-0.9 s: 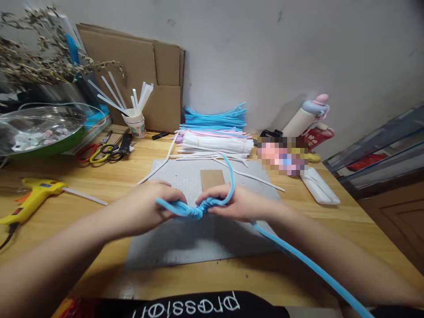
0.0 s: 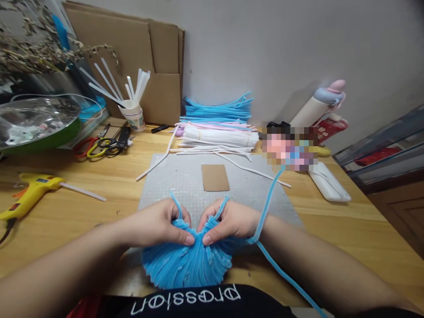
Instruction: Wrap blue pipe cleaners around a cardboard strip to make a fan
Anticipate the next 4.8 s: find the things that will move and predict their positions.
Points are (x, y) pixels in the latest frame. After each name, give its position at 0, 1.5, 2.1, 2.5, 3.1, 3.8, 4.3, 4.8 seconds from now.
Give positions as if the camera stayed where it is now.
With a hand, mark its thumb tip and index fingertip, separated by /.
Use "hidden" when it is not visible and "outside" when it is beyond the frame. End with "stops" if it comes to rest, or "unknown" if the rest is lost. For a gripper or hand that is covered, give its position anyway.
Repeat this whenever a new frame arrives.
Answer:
blue pipe cleaner fan: (189, 258) (211, 196) (217, 201) (221, 210) (213, 189) (162, 213) (201, 205) (195, 208)
left hand: (195, 245)/(184, 243) (201, 207)/(197, 201) (168, 189)/(169, 170) (185, 213)/(181, 210) (206, 223)/(198, 170) (140, 188)/(174, 186) (182, 198)/(189, 188) (174, 185)/(178, 175)
right hand: (202, 247)/(198, 236) (229, 177)/(214, 169) (221, 185)/(210, 176) (226, 196)/(211, 180) (238, 173)/(227, 167) (212, 193)/(207, 181) (212, 170)/(208, 171) (233, 163)/(222, 152)

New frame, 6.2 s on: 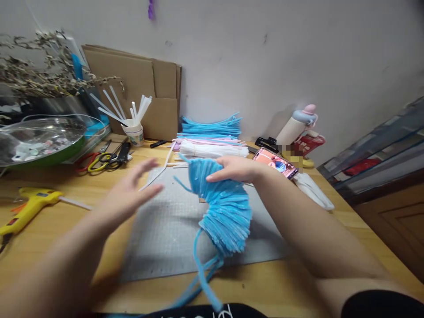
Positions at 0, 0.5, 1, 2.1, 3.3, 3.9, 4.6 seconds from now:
blue pipe cleaner fan: (227, 205) (170, 170) (164, 184) (167, 236) (161, 237) (159, 231) (159, 233)
left hand: (160, 179)/(157, 166) (154, 171)/(150, 170) (139, 204)/(140, 200) (200, 198)/(196, 202) (196, 201)/(195, 202) (195, 197)/(196, 195) (192, 190)/(186, 176)
right hand: (208, 182)/(205, 180) (212, 187)/(199, 183) (210, 189)/(207, 191) (208, 187)/(203, 183) (207, 196)/(213, 204) (203, 139)/(200, 133) (218, 105)/(216, 105)

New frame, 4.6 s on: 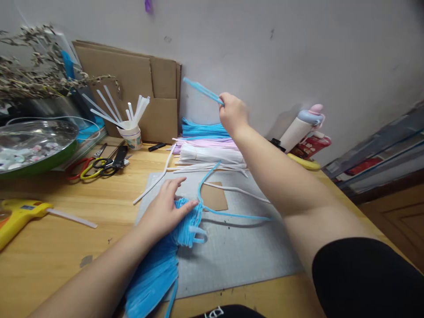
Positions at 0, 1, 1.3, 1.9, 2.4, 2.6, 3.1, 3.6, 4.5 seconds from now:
blue pipe cleaner fan: (159, 265) (124, 241) stops
blue pipe cleaner: (212, 95) (248, 203) (239, 185) (271, 223) (234, 207) (232, 211) (233, 222) (234, 223) (236, 229)
blue pipe cleaner: (212, 95) (264, 203) (236, 191) (251, 200) (276, 215) stops
blue pipe cleaner: (212, 95) (271, 203) (235, 191) (275, 209) stops
left hand: (195, 201)/(188, 183) (216, 188)/(212, 182) (211, 181)/(209, 180) (224, 214)/(221, 212) (219, 216)/(227, 218) (225, 221)/(230, 228) (229, 227)/(230, 224) (229, 226)/(230, 223) (225, 240)/(234, 235)
right hand: (221, 106)/(218, 106) (234, 208)/(230, 197) (240, 190)/(239, 189) (249, 191)/(240, 192) (239, 215)/(227, 207) (239, 221)/(227, 209) (234, 229)/(233, 231) (237, 229)/(237, 230) (236, 225)/(240, 236)

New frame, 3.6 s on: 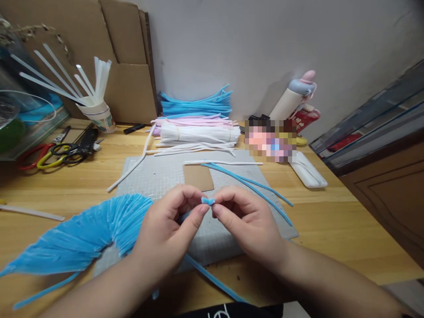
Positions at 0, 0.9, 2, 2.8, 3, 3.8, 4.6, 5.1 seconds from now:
blue pipe cleaner: (210, 202) (213, 209) (223, 213) (269, 254) (285, 269) (312, 310) (295, 312) (282, 252)
left hand: (205, 206)/(206, 203) (202, 221)/(210, 215) (212, 215)/(228, 204) (208, 217)/(220, 216) (211, 221)/(213, 228) (215, 225)/(215, 229) (214, 240)/(212, 251) (188, 190)/(197, 170)
right hand: (213, 208)/(212, 210) (211, 204)/(217, 215) (222, 214)/(232, 216) (225, 216)/(231, 227) (223, 223)/(233, 227) (230, 229)/(236, 234) (230, 243)/(237, 251) (237, 192)/(232, 199)

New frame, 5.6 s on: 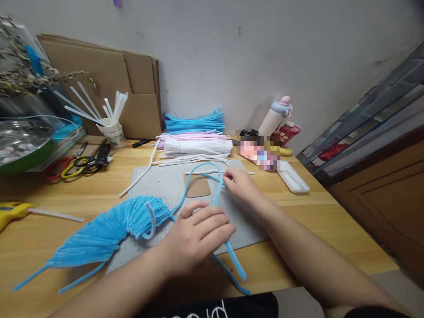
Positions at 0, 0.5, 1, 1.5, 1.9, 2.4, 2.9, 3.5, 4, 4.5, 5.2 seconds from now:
blue pipe cleaner: (219, 208) (162, 172) (217, 230) (214, 234) (214, 235) (214, 235) (214, 234) (214, 235) (205, 244) (203, 244) (200, 253)
blue pipe cleaner: (227, 179) (231, 183) (254, 246) (249, 259) (250, 260) (251, 263) (251, 259) (251, 257) (267, 240) (272, 243) (267, 267)
left hand: (221, 234)/(235, 230) (146, 170)/(142, 149) (207, 201)/(206, 211) (202, 199)/(199, 202) (202, 204)/(205, 202) (204, 202)/(204, 200) (201, 211)/(210, 208) (195, 208)/(207, 206) (203, 211)/(210, 210) (202, 211)/(206, 211) (206, 223)/(203, 232)
right hand: (221, 176)/(220, 181) (233, 172)/(227, 167) (214, 196)/(206, 191) (209, 205)/(206, 206) (211, 199)/(208, 207) (210, 201)/(209, 209) (209, 196)/(212, 211) (207, 205)/(208, 211) (210, 216)/(219, 218) (211, 217)/(219, 220) (213, 230)/(224, 231)

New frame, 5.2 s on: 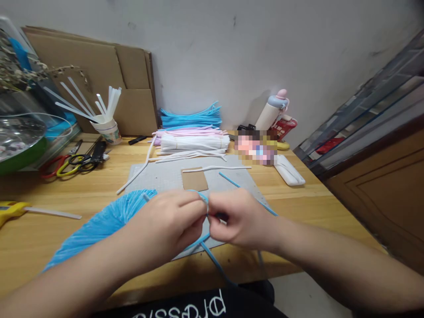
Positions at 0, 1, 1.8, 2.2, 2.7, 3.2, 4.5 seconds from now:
blue pipe cleaner: (195, 244) (190, 245) (183, 194) (166, 187) (178, 256) (174, 264) (175, 266)
blue pipe cleaner: (259, 254) (248, 187) (203, 148) (126, 182) (117, 203) (119, 201) (122, 184)
blue pipe cleaner: (262, 203) (262, 203) (255, 198) (253, 197) (202, 186) (198, 192) (232, 241)
left hand: (201, 215)/(199, 225) (207, 231)/(195, 239) (224, 233)/(232, 227) (151, 166)/(164, 160) (196, 191)/(195, 201) (195, 192)/(191, 196) (190, 200)/(199, 197)
right hand: (209, 222)/(220, 223) (210, 235)/(214, 243) (225, 151)/(216, 166) (229, 178)/(232, 181) (203, 192)/(203, 192) (197, 196)/(199, 198) (197, 201)/(201, 195)

